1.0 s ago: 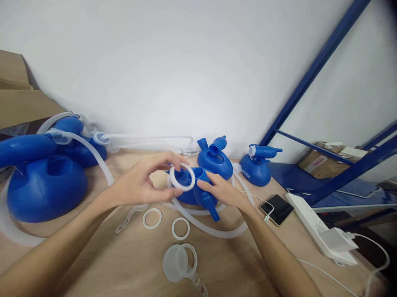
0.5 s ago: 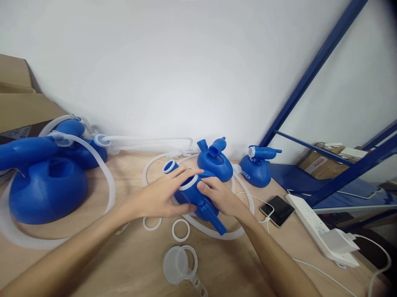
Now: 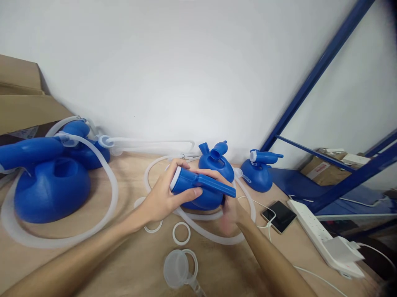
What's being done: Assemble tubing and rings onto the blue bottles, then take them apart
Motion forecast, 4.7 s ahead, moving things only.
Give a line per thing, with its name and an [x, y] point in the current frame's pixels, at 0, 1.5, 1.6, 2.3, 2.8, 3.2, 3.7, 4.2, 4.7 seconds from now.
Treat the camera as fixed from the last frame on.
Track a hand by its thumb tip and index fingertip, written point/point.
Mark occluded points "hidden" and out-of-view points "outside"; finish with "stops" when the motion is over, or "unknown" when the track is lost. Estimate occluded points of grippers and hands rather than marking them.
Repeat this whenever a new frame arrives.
blue funnel attachment: [197, 184] [219, 174] [221, 176] [205, 186] [207, 190] [196, 199] [193, 181] [187, 181] [190, 187]
white ring: [176, 178] [201, 166] hidden hidden hidden hidden hidden hidden hidden
translucent cap with strap: [176, 269] hidden [192, 181] [181, 178] [183, 184] [170, 188] [161, 174] [167, 175] [165, 185]
right hand: [210, 215]/[192, 174] [221, 172]/[217, 160] [223, 173]/[217, 160] [207, 183]/[197, 166] [210, 187]/[197, 170] [198, 204]/[189, 176] [184, 187]/[182, 163] [191, 167]/[186, 153] [193, 173]/[193, 176]

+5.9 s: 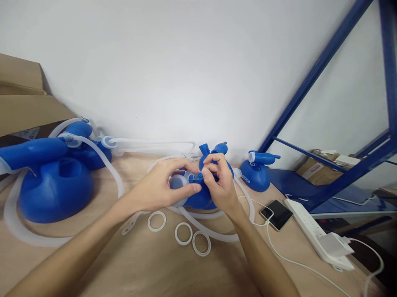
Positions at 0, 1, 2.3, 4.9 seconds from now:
blue funnel attachment: [194, 183] [138, 180] stops
translucent corrugated tube with connector: [225, 238] [225, 238] [187, 202] hidden
left hand: [198, 185]/[199, 176] [129, 165]/[127, 164] [159, 157]/[151, 157] unknown
right hand: [203, 168]/[203, 166] [218, 192]/[219, 180] [215, 223]/[193, 190] unknown

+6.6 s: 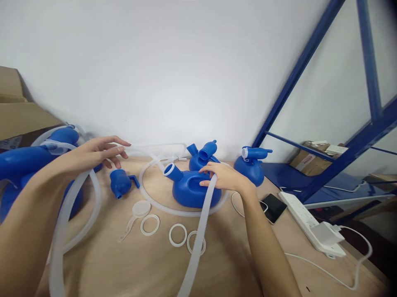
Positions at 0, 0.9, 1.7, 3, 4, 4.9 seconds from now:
translucent corrugated tube with connector: [200, 239] [192, 238] [202, 233] stops
left hand: [127, 149]/[127, 148] [160, 169]/[152, 161] [168, 186]/[174, 167] [179, 175]/[176, 168] [184, 181]/[179, 184] [181, 183]/[181, 184]
right hand: [199, 183]/[199, 174] [194, 180]/[197, 177] [194, 183]/[197, 181] stops

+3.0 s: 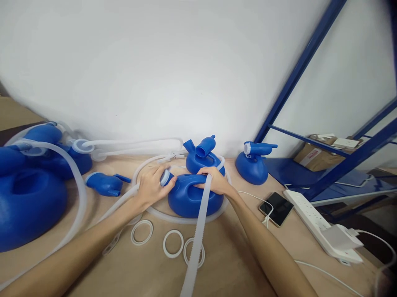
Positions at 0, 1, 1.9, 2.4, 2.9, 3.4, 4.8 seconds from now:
blue funnel attachment: [105, 184] [105, 184] [105, 184] [105, 184] [85, 188] [99, 173] hidden
translucent corrugated tube with connector: [198, 239] [195, 239] [198, 240] [201, 242] [285, 295] [380, 209] outside
left hand: [174, 176]/[171, 167] [179, 183]/[174, 186] [176, 185]/[177, 186] [133, 191]/[148, 165] [122, 164]/[121, 166] [120, 176]/[120, 167] [184, 205]/[188, 166]
right hand: [193, 185]/[196, 182] [192, 188]/[196, 183] [193, 188]/[195, 183] [195, 186]/[197, 178] [298, 132]/[292, 129] [384, 153]/[325, 140] [188, 164]/[178, 148]

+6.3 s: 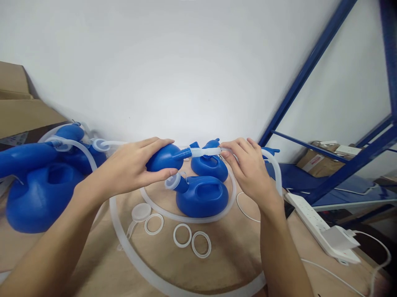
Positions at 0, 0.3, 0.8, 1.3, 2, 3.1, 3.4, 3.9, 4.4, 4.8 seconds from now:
blue funnel attachment: [166, 159] [167, 168] [160, 180] [168, 177] [171, 188] [182, 176] [176, 172] [179, 162] stops
translucent cap with strap: hidden hidden [122, 200] [127, 204] [132, 210] [139, 187] [141, 169] [143, 158] stops
translucent corrugated tube with connector: [180, 291] [179, 291] [150, 281] [144, 276] [137, 272] [136, 268] [121, 271] [121, 273] [125, 265] [127, 262]
left hand: [178, 171]/[175, 144] [177, 178]/[177, 155] [171, 185]/[181, 164] [178, 186]/[187, 163] [186, 200]/[197, 177] [195, 194]/[173, 164] [184, 172]/[164, 156] [183, 156]/[170, 153] stops
right hand: [224, 150]/[217, 150] [220, 154]/[216, 155] [216, 158]/[204, 154] [201, 170]/[194, 169] [196, 183]/[191, 177] [233, 175]/[214, 165] [217, 174]/[203, 161] [219, 168]/[215, 140] [222, 166]/[214, 151] [223, 165]/[214, 149]

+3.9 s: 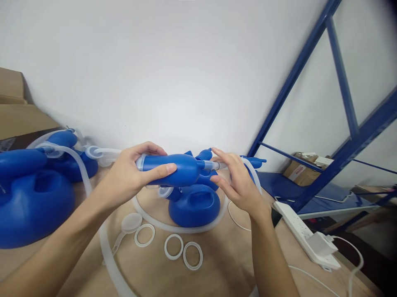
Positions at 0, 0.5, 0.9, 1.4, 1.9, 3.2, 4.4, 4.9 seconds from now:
blue bottle with handle: [195, 206] [195, 206] [195, 206] [195, 206] [195, 206] [205, 210] [180, 160] [137, 178]
blue funnel attachment: [174, 169] [174, 172] [174, 171] [176, 171] [176, 171] [201, 186] [151, 121] [136, 138]
translucent cap with strap: [141, 166] [141, 166] [143, 165] [145, 166] [143, 165] [198, 204] [131, 134] [124, 141]
translucent corrugated tube with connector: [116, 276] [120, 267] [122, 265] [120, 263] [117, 266] [97, 220] [185, 296] [218, 246]
left hand: [178, 164]/[165, 161] [176, 164]/[166, 160] [175, 166]/[166, 161] [180, 167]/[166, 161] [179, 172]/[168, 159] [199, 198]/[200, 185] [142, 145]/[137, 145] [115, 150]/[105, 152]
right hand: [210, 175]/[206, 150] [213, 174]/[206, 160] [213, 173]/[205, 158] [204, 174]/[201, 158] [205, 181]/[201, 165] [206, 197]/[207, 187] [250, 166]/[252, 149] [215, 173]/[216, 167]

